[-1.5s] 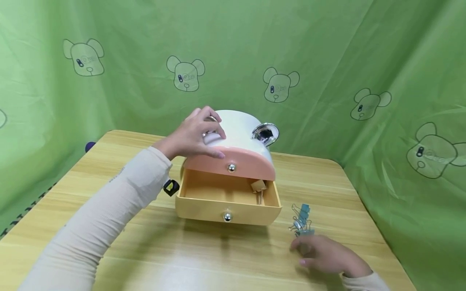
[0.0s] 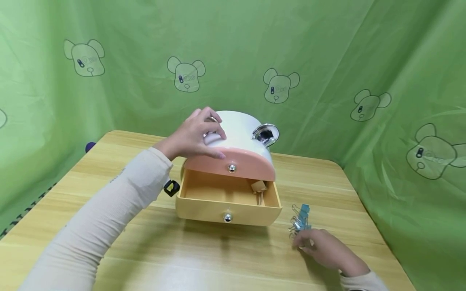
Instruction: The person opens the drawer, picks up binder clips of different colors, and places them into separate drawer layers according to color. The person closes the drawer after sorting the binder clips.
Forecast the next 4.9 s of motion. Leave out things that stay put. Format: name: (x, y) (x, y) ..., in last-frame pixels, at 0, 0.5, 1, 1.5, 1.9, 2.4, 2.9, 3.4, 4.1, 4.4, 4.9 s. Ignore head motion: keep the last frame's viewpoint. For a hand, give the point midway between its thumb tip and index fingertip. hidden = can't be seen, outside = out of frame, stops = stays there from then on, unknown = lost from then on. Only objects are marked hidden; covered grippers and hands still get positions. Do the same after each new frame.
yellow binder clip: hidden hidden (297, 242) (296, 243) (296, 241) (296, 239) (297, 235) (298, 230) (300, 221) (300, 217) (300, 213)
right hand: (308, 247) (306, 245) (306, 240) (306, 237) (308, 236) (310, 233) (311, 230) (313, 225) (316, 218) (315, 215) (317, 211)

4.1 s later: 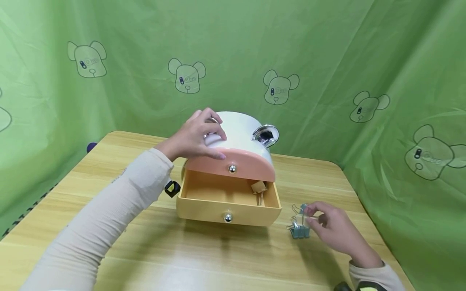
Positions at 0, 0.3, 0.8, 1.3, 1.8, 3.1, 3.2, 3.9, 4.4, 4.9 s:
yellow binder clip: (299, 221) (299, 217) (300, 213) (300, 210) (299, 206) (294, 196) (293, 196) (287, 194) (281, 193) (276, 192)
right hand: (315, 218) (315, 215) (316, 211) (318, 207) (317, 204) (311, 194) (311, 194) (305, 192) (298, 190) (292, 189)

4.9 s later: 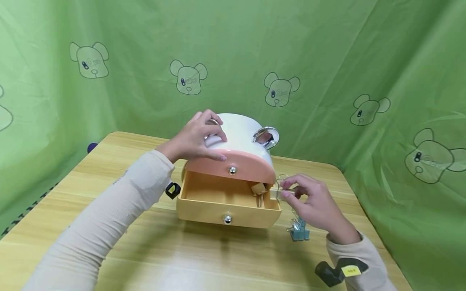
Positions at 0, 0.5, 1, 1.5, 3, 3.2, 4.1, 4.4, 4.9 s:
yellow binder clip: (276, 194) (271, 198) (265, 199) (264, 199) (256, 190) stops
left hand: (236, 151) (236, 151) (236, 151) (236, 151) (236, 151) (236, 151) (235, 153) (228, 161) (216, 173)
right hand: (292, 191) (288, 190) (283, 189) (281, 189) (269, 182) stops

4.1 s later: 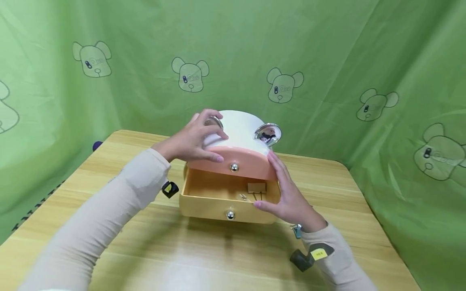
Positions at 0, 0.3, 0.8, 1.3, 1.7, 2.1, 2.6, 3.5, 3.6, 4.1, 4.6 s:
yellow drawer with silver knob: (231, 200) (231, 200) (231, 200) (230, 193) (229, 188) stops
left hand: (236, 151) (229, 159) (217, 171) (217, 165) (217, 162) (216, 161) (215, 162) (214, 159) (214, 159) (215, 157) (221, 149)
right hand: (271, 179) (271, 179) (272, 179) (273, 174) (276, 170) (278, 169) (280, 170) (281, 168) (282, 168) (283, 166) (283, 158)

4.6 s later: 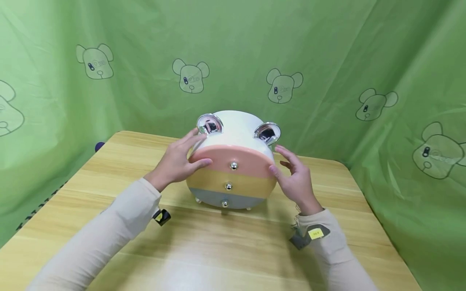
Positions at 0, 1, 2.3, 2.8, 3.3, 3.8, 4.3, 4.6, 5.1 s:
grey drawer with silver knob: (226, 200) (226, 200) (226, 200) (226, 201) (225, 208) (225, 220) (225, 224) stops
left hand: (221, 149) (227, 136) (242, 150) stops
right hand: (282, 157) (277, 159) (233, 208) (233, 209) (232, 221) (228, 245) (229, 252) (239, 242) (288, 206)

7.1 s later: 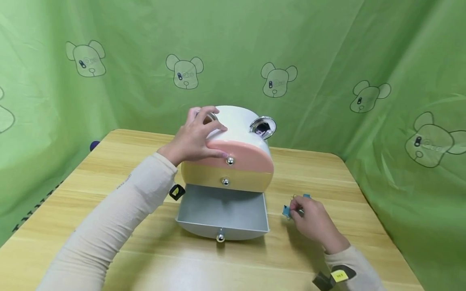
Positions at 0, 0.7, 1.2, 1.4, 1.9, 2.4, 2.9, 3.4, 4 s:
large blue binder clip: (288, 212) (280, 204) (271, 199) (268, 198) (261, 197) (251, 198) (238, 206) (232, 217) (229, 223)
right hand: (302, 210) (294, 202) (288, 198) (284, 197) (277, 196) (266, 198) (253, 204) (245, 211) (241, 218)

